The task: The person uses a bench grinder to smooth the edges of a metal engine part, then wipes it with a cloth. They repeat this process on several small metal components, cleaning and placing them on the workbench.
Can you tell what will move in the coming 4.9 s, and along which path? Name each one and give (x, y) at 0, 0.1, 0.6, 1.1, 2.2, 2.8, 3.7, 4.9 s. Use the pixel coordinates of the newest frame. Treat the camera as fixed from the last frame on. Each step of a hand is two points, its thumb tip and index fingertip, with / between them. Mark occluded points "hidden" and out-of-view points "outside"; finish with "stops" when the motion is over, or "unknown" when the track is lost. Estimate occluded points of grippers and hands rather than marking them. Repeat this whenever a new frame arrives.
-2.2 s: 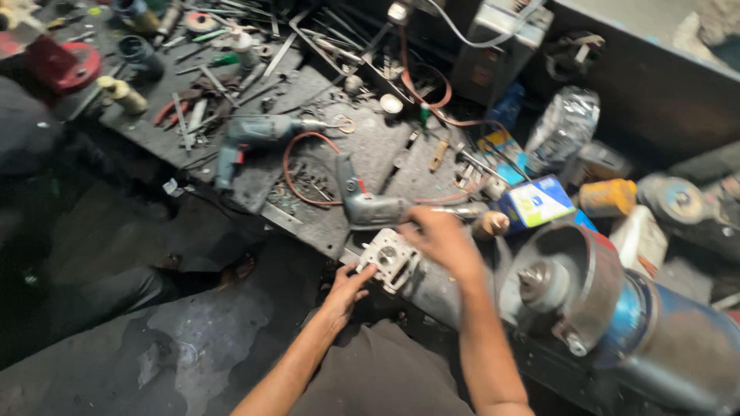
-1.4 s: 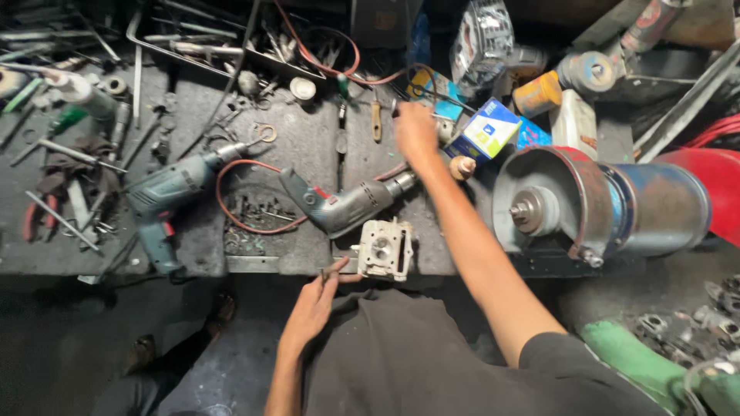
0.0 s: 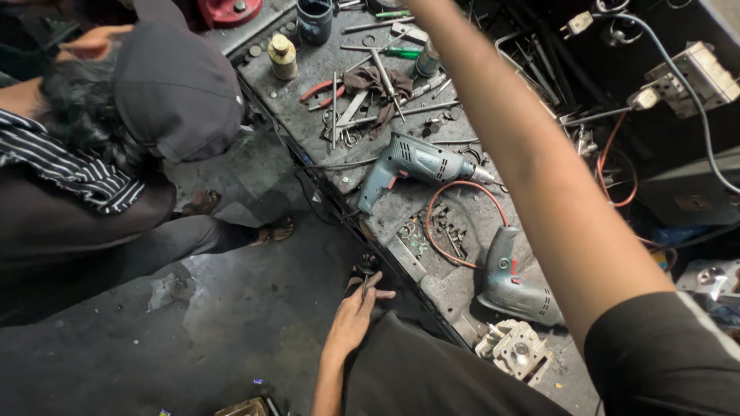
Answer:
brown cloth rag: (379, 88) (379, 88) (478, 2) (496, 346) (588, 374) (585, 370) (574, 353) (557, 369)
small steel engine valve: (365, 284) (369, 280) (361, 280) hidden (545, 357) (531, 376) (593, 390) (605, 390)
left hand: (371, 286)/(379, 273) (376, 282)/(383, 269) (369, 285)/(380, 281) (466, 302)/(468, 275) (559, 369)/(565, 358) (511, 387)/(544, 381) (564, 390)/(585, 415) outside
right hand: (348, 40)/(357, 21) (353, 71)/(361, 51) (511, 5)/outside (522, 313)/(520, 299) (630, 386)/(582, 337) (625, 376)/(599, 340) (583, 340)/(560, 315) (587, 391)/(566, 356)

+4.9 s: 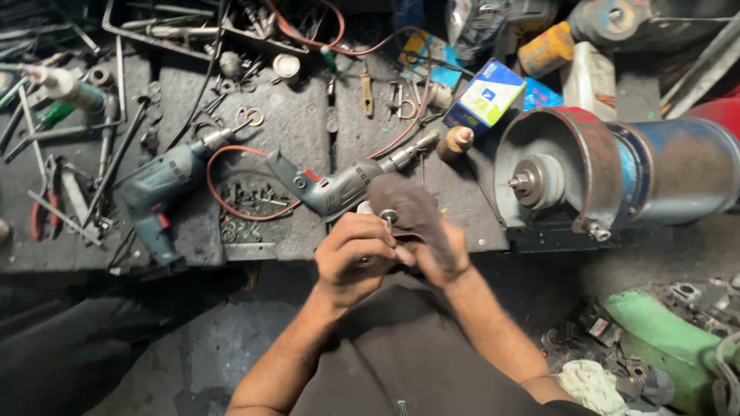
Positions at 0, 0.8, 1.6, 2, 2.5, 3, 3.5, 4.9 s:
silver engine cylinder head: (367, 211) (367, 211) (367, 211) (379, 231) (398, 231) (378, 226) (382, 227) (369, 223)
brown cloth rag: (410, 210) (419, 220) (435, 242) (423, 244) (428, 240) (434, 235) (419, 247) (439, 196)
left hand: (403, 250)/(390, 249) (409, 281)/(410, 280) (347, 205)/(333, 189) (349, 248)/(366, 251) (395, 213)/(379, 196) (357, 248)/(330, 235) (362, 245)/(367, 240) (409, 249)/(388, 228)
right hand: (429, 208)/(402, 197) (446, 227)/(428, 216) (437, 232)/(430, 227) (393, 212)/(394, 215) (402, 249)/(398, 254) (422, 231)/(421, 235) (413, 234)/(413, 231) (452, 180)/(449, 163)

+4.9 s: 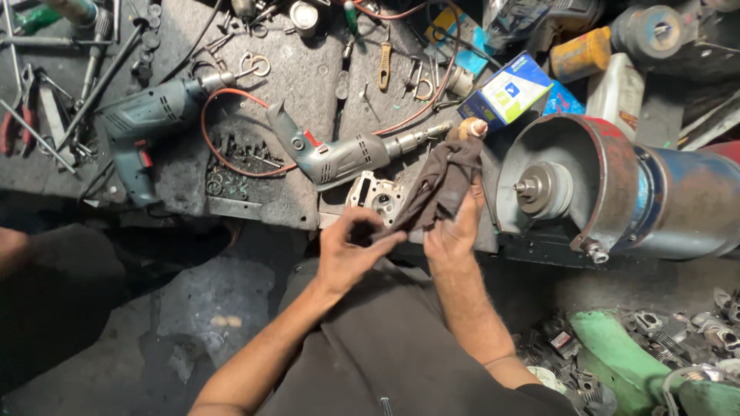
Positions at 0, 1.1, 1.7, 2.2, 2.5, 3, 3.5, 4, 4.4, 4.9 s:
brown cloth rag: (439, 188) (401, 176) (383, 179) (445, 171) (399, 203) (392, 209) (369, 189) (394, 183) (374, 208) (464, 221)
small steel engine valve: hidden (390, 214) (372, 214) (358, 214) (366, 203) (373, 201) (365, 199) (384, 220) (387, 208) hidden
left hand: (398, 236)/(381, 211) (387, 242)/(395, 253) (387, 229)/(387, 230) (347, 251)/(346, 248) (362, 230)/(357, 231) (373, 227)/(378, 232) (372, 232)/(366, 232) (361, 255)/(373, 258) (387, 249)/(392, 242) (365, 126)/(357, 100)
right hand: (455, 174)/(456, 156) (435, 179)/(387, 166) (404, 199)/(399, 174) (451, 174)/(439, 137) (367, 204)/(374, 157) (387, 190)/(371, 165) (384, 207)/(369, 188) (389, 212)/(376, 192) (408, 218)/(393, 203) (468, 214)/(449, 211)

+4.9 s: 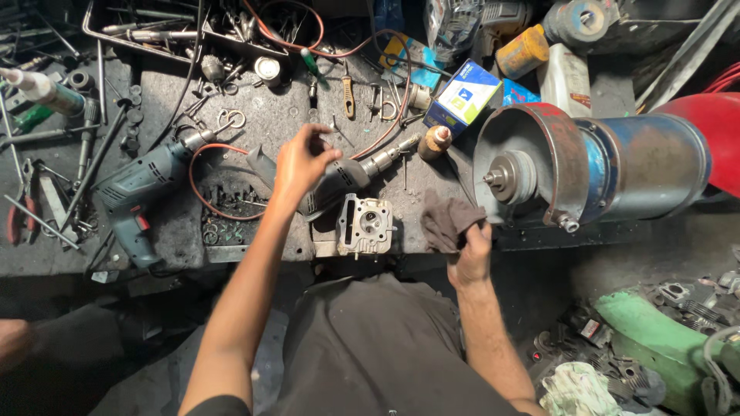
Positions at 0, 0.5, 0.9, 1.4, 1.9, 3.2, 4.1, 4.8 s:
brown cloth rag: (449, 221) (425, 248) (439, 244) (438, 246) (428, 252) (399, 222) (384, 224) (394, 254)
left hand: (341, 152)/(330, 130) (321, 119)/(321, 95) (343, 109)/(339, 82) (340, 108)/(328, 95) (280, 4)/outside (360, 262)/(349, 207) stops
right hand: (450, 213)/(433, 214) (445, 235)/(432, 227) (449, 236)/(434, 234) (449, 230)/(432, 235) (440, 248)/(422, 240) (392, 234)/(381, 221) (395, 245)/(390, 231) (399, 246)/(396, 235)

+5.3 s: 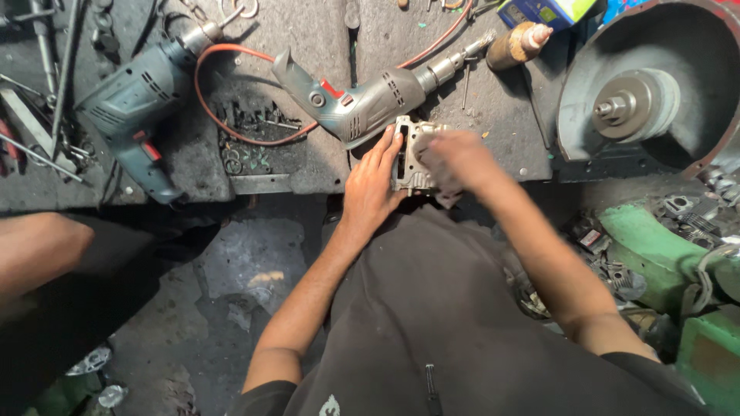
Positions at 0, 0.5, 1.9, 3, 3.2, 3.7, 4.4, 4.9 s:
brown cloth rag: (441, 168) (492, 165) (422, 152) (427, 160) (471, 184) (466, 165) (445, 143) (459, 142)
left hand: (410, 196)/(399, 135) (392, 194)/(426, 120) (414, 196)/(380, 123) (416, 197)/(396, 133) (418, 197)/(395, 134) (418, 198)/(395, 134) (410, 190)/(389, 130) (406, 183)/(385, 127)
right hand: (441, 148)/(432, 155) (514, 172)/(505, 130) (444, 173)/(425, 130) (442, 188)/(449, 146) (473, 183)/(491, 132) (475, 163)/(475, 119) (457, 155)/(443, 115) (468, 134)/(449, 91)

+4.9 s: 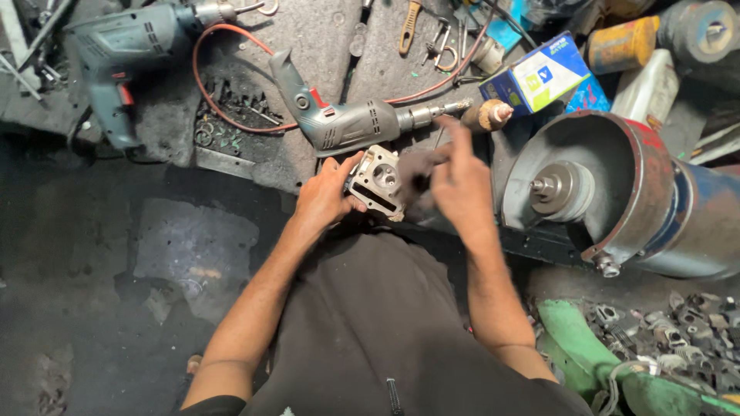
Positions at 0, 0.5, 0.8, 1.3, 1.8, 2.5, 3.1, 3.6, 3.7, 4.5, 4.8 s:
brown cloth rag: (419, 181) (401, 184) (401, 182) (420, 177) (394, 201) (405, 183) (466, 205) (455, 214) (426, 184) (427, 197) (389, 242)
right hand: (428, 177)/(421, 135) (412, 190)/(397, 154) (409, 193)/(405, 144) (432, 199)/(418, 148) (408, 226)/(402, 182) (377, 222)/(386, 172) (477, 202)/(471, 189) (428, 209)/(429, 187) (412, 209)/(415, 185) (425, 209)/(412, 195) (406, 241)/(390, 229)

